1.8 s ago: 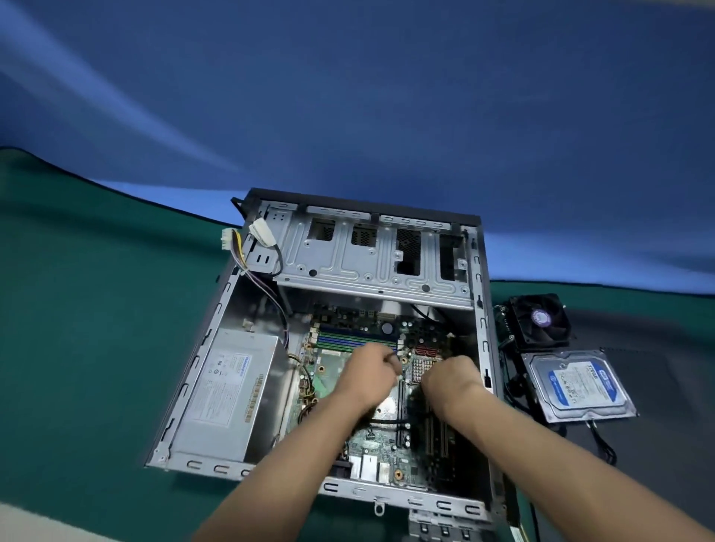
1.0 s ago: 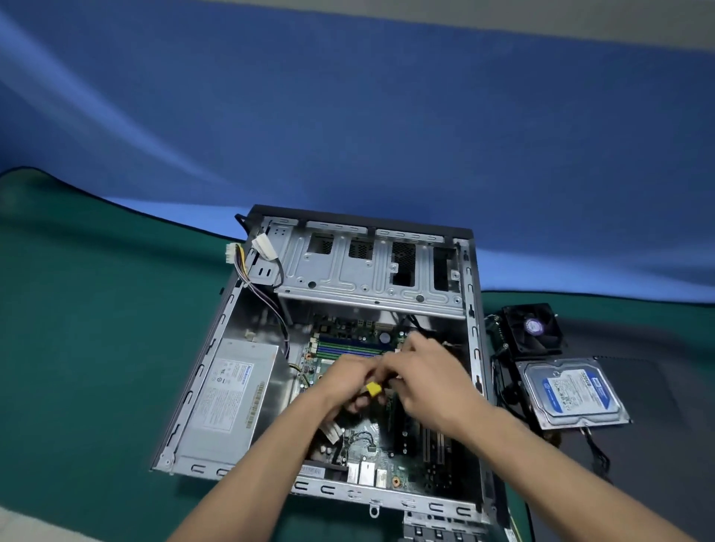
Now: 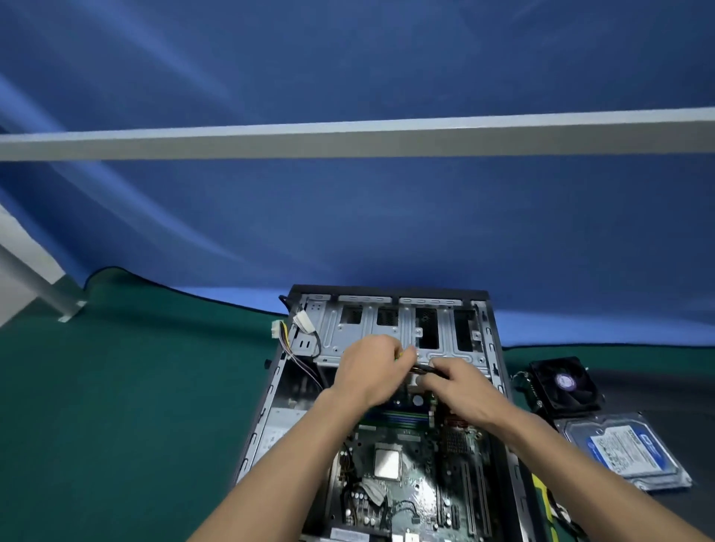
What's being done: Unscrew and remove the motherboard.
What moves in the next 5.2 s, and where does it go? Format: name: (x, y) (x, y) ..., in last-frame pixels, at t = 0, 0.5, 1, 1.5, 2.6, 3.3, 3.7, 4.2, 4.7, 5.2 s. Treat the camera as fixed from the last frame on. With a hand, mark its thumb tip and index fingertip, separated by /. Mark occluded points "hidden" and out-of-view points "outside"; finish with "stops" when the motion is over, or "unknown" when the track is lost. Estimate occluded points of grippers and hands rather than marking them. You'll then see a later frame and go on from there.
black cable with yellow connector: (422, 369) (449, 328) (444, 337) (423, 341) (425, 349) (433, 363) stops
left hand: (411, 340)/(390, 369) (406, 319)/(408, 312) (404, 337)/(409, 321) (403, 339)/(408, 324) (399, 339)/(409, 324) (388, 383)/(388, 387) (366, 436)/(360, 441) (361, 456)/(355, 461) (372, 455)/(360, 428) (359, 424)/(352, 433)
right hand: (413, 377)/(423, 390) (460, 330)/(469, 363) (446, 329)/(453, 357) (424, 341)/(431, 347) (432, 336)/(430, 337) (436, 393)/(438, 401) (431, 449)/(448, 459) (449, 470)/(449, 461) (444, 463)/(450, 467) (449, 480)/(444, 479)

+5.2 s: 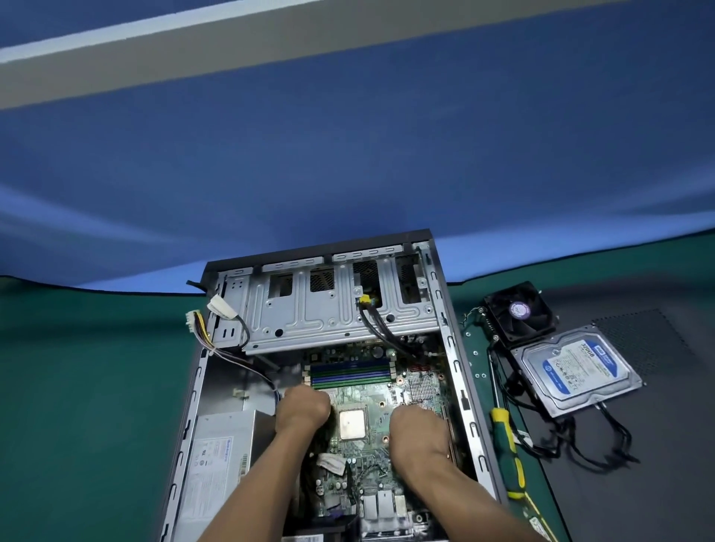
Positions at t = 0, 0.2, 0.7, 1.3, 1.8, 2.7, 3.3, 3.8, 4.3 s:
green motherboard: (375, 420) (371, 401) (369, 399) (370, 397) (370, 401) (369, 391) (365, 398) (361, 395) (359, 393)
left hand: (314, 399)/(310, 408) (311, 392)/(309, 404) (314, 419)/(310, 421) (330, 445)/(309, 422) (331, 443)/(311, 427) (316, 445)/(339, 450) (331, 449)/(328, 454) (294, 456)/(302, 447) (296, 447)/(305, 419)
right hand: (414, 435)/(409, 433) (408, 413)/(402, 420) (408, 413)/(399, 409) (413, 429)/(407, 419) (399, 435)/(391, 398) (379, 435)/(362, 420) (360, 442)/(350, 418) (347, 442)/(342, 402) (345, 434)/(340, 397)

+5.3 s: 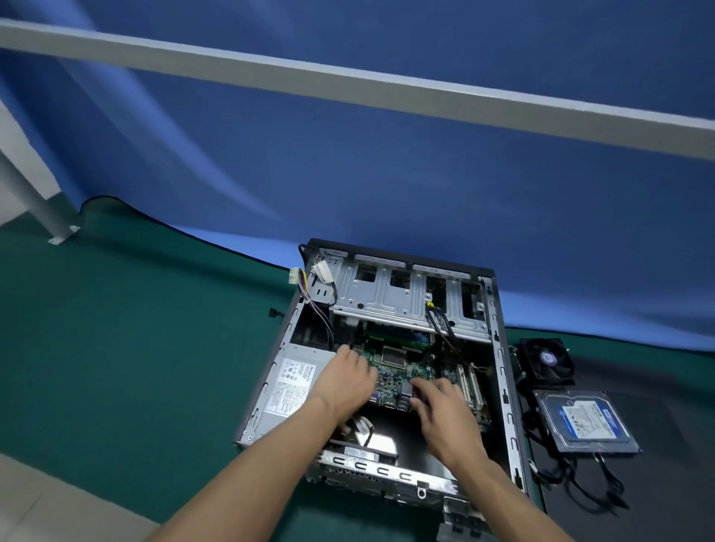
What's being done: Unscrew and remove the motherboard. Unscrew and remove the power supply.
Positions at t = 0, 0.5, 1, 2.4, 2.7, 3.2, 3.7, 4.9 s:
green motherboard: (411, 371) (399, 366) (410, 379) (633, 437) (684, 459) outside outside (678, 496)
left hand: (349, 393)/(358, 365) (351, 377)/(353, 354) (329, 359)/(327, 364) (597, 433)/(583, 438) (668, 479)/(672, 467) outside outside (547, 460)/(562, 477)
right hand: (410, 390)/(409, 368) (396, 388)/(414, 363) (389, 345)/(408, 349) outside outside outside outside (577, 438)/(605, 448)

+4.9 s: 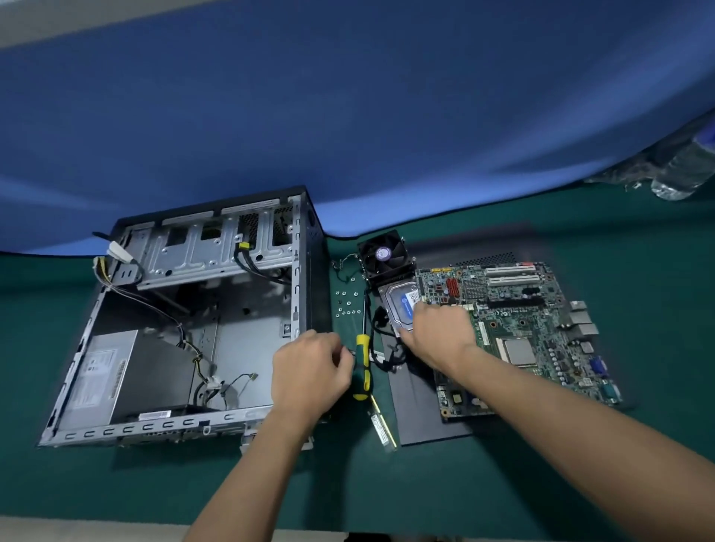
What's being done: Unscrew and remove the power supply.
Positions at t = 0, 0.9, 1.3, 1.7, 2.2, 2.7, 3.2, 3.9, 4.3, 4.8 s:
green motherboard: (516, 338) (502, 326) stops
green and yellow screwdriver: (363, 343) (347, 338) (336, 334) (135, 434) (153, 541) (176, 532) (180, 524) (179, 522) (166, 522) (161, 527)
left hand: (341, 357)/(334, 371) (337, 335)/(321, 360) (273, 338)/(270, 370) (89, 437)/(93, 445) (131, 483)/(143, 473) (169, 468)/(176, 452) (174, 462)/(183, 455) (176, 461)/(184, 456) (176, 458)/(188, 455) (172, 484)/(166, 503)
right hand: (397, 323)/(428, 322) (356, 357)/(360, 361) (324, 360)/(341, 375) (117, 485)/(126, 479) outside outside outside outside outside outside

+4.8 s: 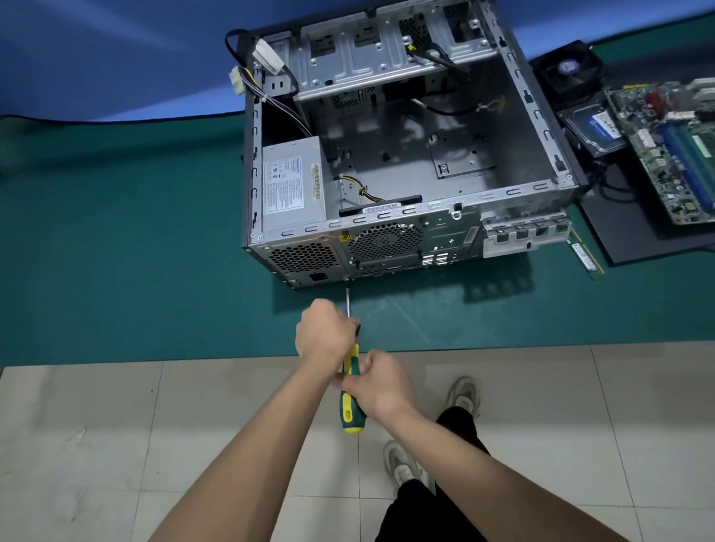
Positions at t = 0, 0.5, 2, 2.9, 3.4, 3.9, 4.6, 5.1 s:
green and yellow screwdriver: (351, 355) (357, 354) (352, 352) (356, 350) (359, 350) (366, 346) (424, 302) (571, 119)
left hand: (352, 319)/(351, 334) (356, 315)/(366, 327) (358, 315)/(356, 322) (349, 300)/(358, 315) (349, 300)/(360, 312) (350, 286)/(352, 289) (349, 285)/(358, 290) (484, 147)/(482, 151)
right hand: (327, 373)/(363, 377) (334, 373)/(363, 375) (328, 368)/(343, 373) (336, 354)/(340, 366) (341, 355)/(335, 361) (347, 343)/(365, 357) (404, 310)/(418, 320) (484, 142)/(493, 168)

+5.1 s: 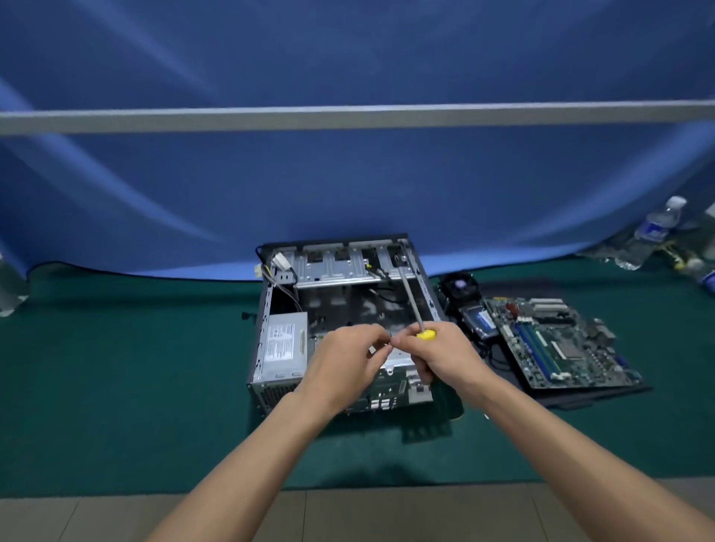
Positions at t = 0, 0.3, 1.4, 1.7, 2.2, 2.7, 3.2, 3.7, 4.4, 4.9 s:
green and yellow screwdriver: (426, 334) (470, 311) (440, 326) (456, 315) (441, 303) (316, 410) (257, 489) stops
left hand: (391, 342)/(392, 343) (434, 316)/(437, 312) (391, 333)/(391, 339) (392, 332)/(394, 338) (382, 329)/(393, 332) (300, 396)/(313, 432) (239, 490)/(253, 516) (258, 487)/(258, 506) (256, 486)/(256, 509) (281, 488)/(265, 513)
right hand: (392, 339)/(397, 351) (439, 319)/(445, 323) (434, 332)/(439, 338) (445, 321)/(449, 323) (428, 293)/(428, 309) (306, 390)/(305, 414) (257, 462)/(258, 484) (266, 442)/(258, 450) (262, 443)/(254, 449) (259, 440)/(258, 447)

